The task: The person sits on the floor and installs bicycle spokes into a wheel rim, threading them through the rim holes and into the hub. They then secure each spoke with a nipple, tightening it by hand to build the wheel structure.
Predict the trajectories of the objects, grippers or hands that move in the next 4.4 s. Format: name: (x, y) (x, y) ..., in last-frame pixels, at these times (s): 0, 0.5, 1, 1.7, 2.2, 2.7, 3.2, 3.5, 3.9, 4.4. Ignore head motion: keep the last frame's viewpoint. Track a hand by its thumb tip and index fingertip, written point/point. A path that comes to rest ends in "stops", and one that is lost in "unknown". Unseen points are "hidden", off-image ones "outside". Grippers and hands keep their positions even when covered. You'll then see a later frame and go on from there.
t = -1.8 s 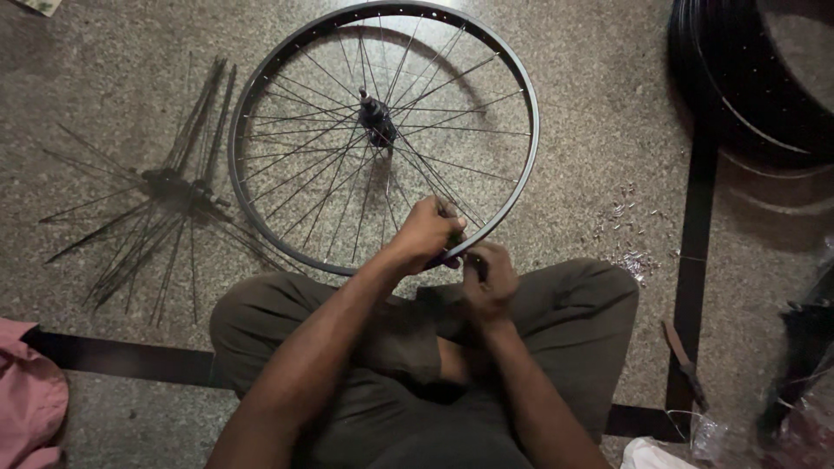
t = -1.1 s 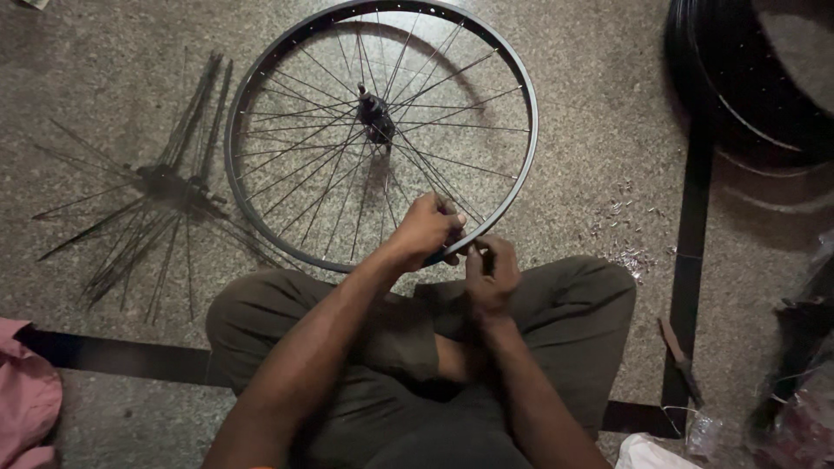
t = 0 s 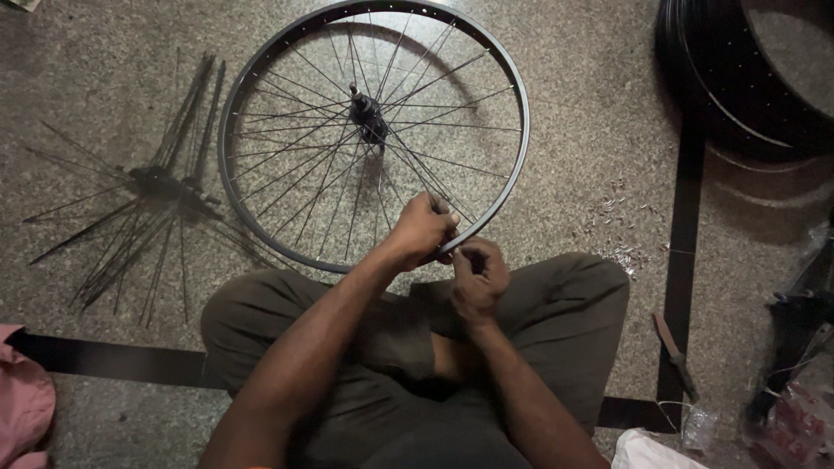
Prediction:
left hand: (456, 213)/(445, 211) (455, 216)/(435, 217) (456, 231)/(449, 235) (458, 230)/(446, 237) (456, 231)/(452, 236) (455, 230)/(439, 239) (434, 220)/(428, 203) (446, 215)/(435, 208) (468, 252)/(451, 227) (461, 215)/(457, 227)
right hand: (460, 248)/(469, 248) (461, 245)/(471, 240) (457, 248)/(466, 245) (459, 251)/(464, 244) (456, 249)/(463, 244) (454, 253)/(460, 247) (441, 258)/(449, 254) (437, 259)/(443, 254) (444, 270)/(440, 262) (516, 234)/(512, 222)

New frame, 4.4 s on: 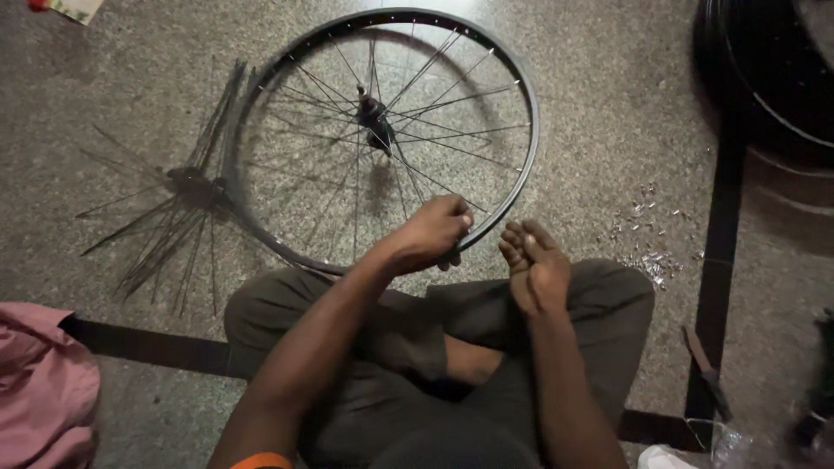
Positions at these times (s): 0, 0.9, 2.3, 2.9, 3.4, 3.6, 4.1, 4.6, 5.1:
left hand: (471, 220)/(467, 231) (462, 230)/(462, 246) (465, 227)/(461, 241) (464, 230)/(459, 243) (467, 231)/(464, 244) (467, 229)/(463, 242) (471, 231)/(459, 251) (466, 235)/(458, 251) (466, 232)/(451, 245)
right hand: (529, 240)/(525, 227) (494, 248)/(492, 239) (472, 248)/(476, 246) (472, 248)/(483, 242) (472, 248)/(478, 247) (473, 251)/(476, 247) (473, 250)/(477, 246) (469, 254)/(473, 248) (466, 253)/(471, 250)

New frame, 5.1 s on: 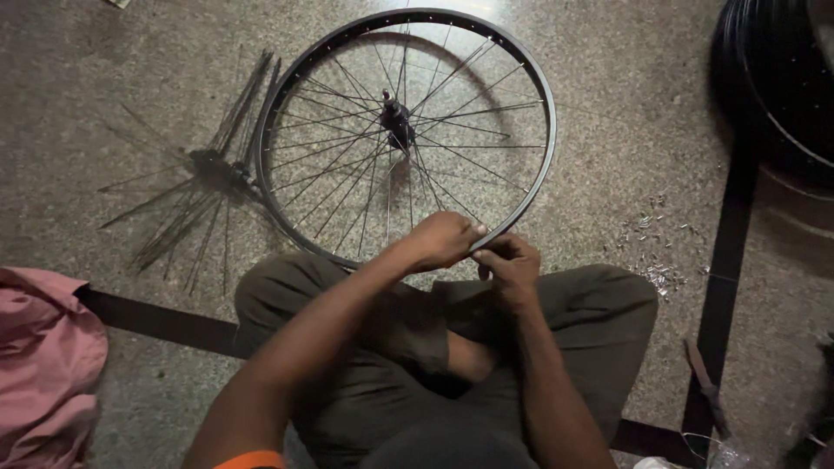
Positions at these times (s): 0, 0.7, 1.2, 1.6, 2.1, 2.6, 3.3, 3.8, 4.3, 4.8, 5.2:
spoked bicycle wheel: (405, 139) (411, 136) (414, 141) (410, 145) (402, 140) (405, 142) (422, 129) (415, 122) (412, 125) (425, 123) (429, 124)
left hand: (479, 232)/(463, 244) (476, 238)/(464, 242) (481, 236)/(469, 251) (472, 242)/(457, 253) (423, 260)/(420, 258) (429, 166)/(430, 165) (415, 146)/(421, 160) (402, 145)/(405, 158) (406, 140)/(408, 153) (426, 152)/(431, 157) (418, 194)/(409, 194)
right hand: (478, 253)/(483, 250) (477, 255)/(482, 250) (481, 253)/(485, 250) (473, 263)/(477, 264) (482, 199)/(495, 177) (457, 149)/(448, 136) (450, 161)/(454, 155) (416, 142)/(426, 142) (460, 144)/(468, 122) (470, 177)/(444, 192) (430, 236)/(427, 226)

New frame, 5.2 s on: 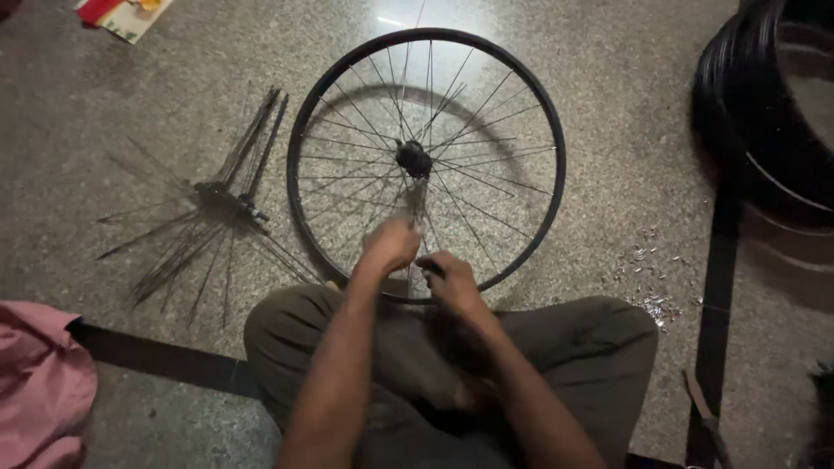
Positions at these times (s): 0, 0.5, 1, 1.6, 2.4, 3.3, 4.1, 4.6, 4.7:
spoked bicycle wheel: (425, 164) (421, 174) (418, 169) (419, 187) (419, 178) (412, 184) (403, 164) stops
left hand: (415, 229)/(407, 230) (446, 276)/(436, 266) (455, 286)/(440, 274) (474, 273)/(464, 274) (475, 257)/(466, 261) (484, 252)/(475, 250) (481, 244)/(468, 234) (480, 245)/(467, 240) (481, 245)/(465, 245)
right hand: (427, 271)/(424, 261) (458, 258)/(449, 250) (457, 256)/(452, 248) (524, 233)/(534, 212) (627, 277)/(635, 279) (721, 289)/(712, 280) (486, 274)/(493, 270) (488, 272)/(498, 269) (482, 271)/(491, 270)

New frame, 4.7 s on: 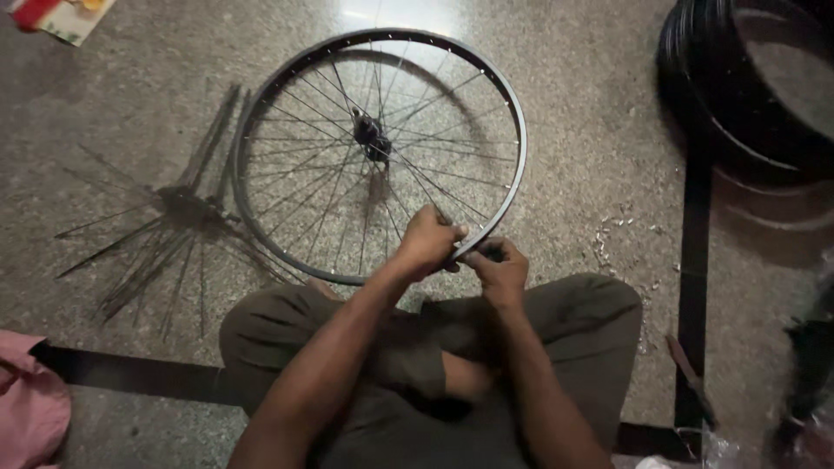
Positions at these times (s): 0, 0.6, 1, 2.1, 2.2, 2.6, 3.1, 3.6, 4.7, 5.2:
spoked bicycle wheel: (380, 155) (383, 164) (384, 165) (376, 178) (379, 177) (382, 176) (379, 172) (371, 174) (369, 150) (369, 152)
left hand: (464, 226)/(448, 227) (468, 245)/(461, 250) (467, 245)/(459, 248) (454, 259)/(437, 275) (454, 261)/(444, 272) (448, 263)/(438, 274) (441, 264)/(419, 269) (444, 255)/(438, 252) (449, 238)/(449, 251) (454, 236)/(452, 249)
right hand: (468, 253)/(477, 251) (471, 260)/(477, 254) (474, 257)/(478, 252) (514, 241)/(510, 232) (512, 238)/(510, 231) (506, 240)/(509, 234) (489, 246)/(487, 239) (470, 256)/(468, 249) (459, 258)/(462, 252) (461, 256)/(466, 251)

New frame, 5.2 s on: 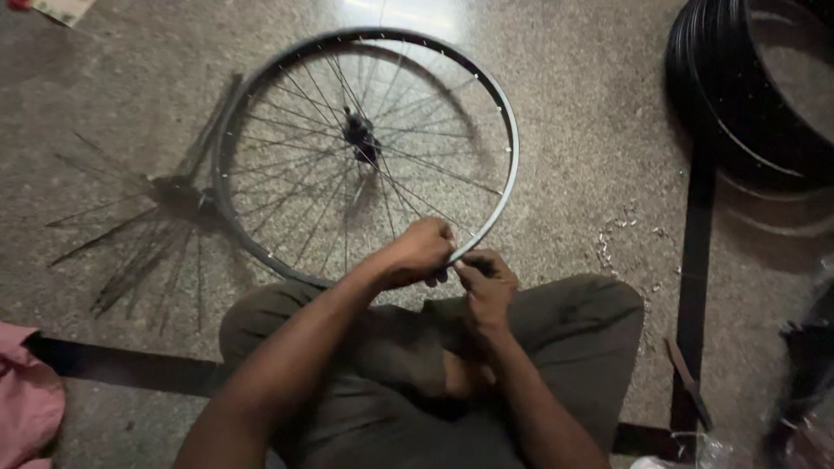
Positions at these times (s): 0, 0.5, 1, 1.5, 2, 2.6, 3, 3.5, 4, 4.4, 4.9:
spoked bicycle wheel: (365, 156) (369, 158) (378, 166) (378, 163) (378, 163) (386, 171) stops
right hand: (460, 264)/(465, 259) (482, 266)/(480, 262) (466, 267)/(472, 263) (463, 266)/(469, 262) (465, 265)/(476, 259) (457, 269)/(464, 267) stops

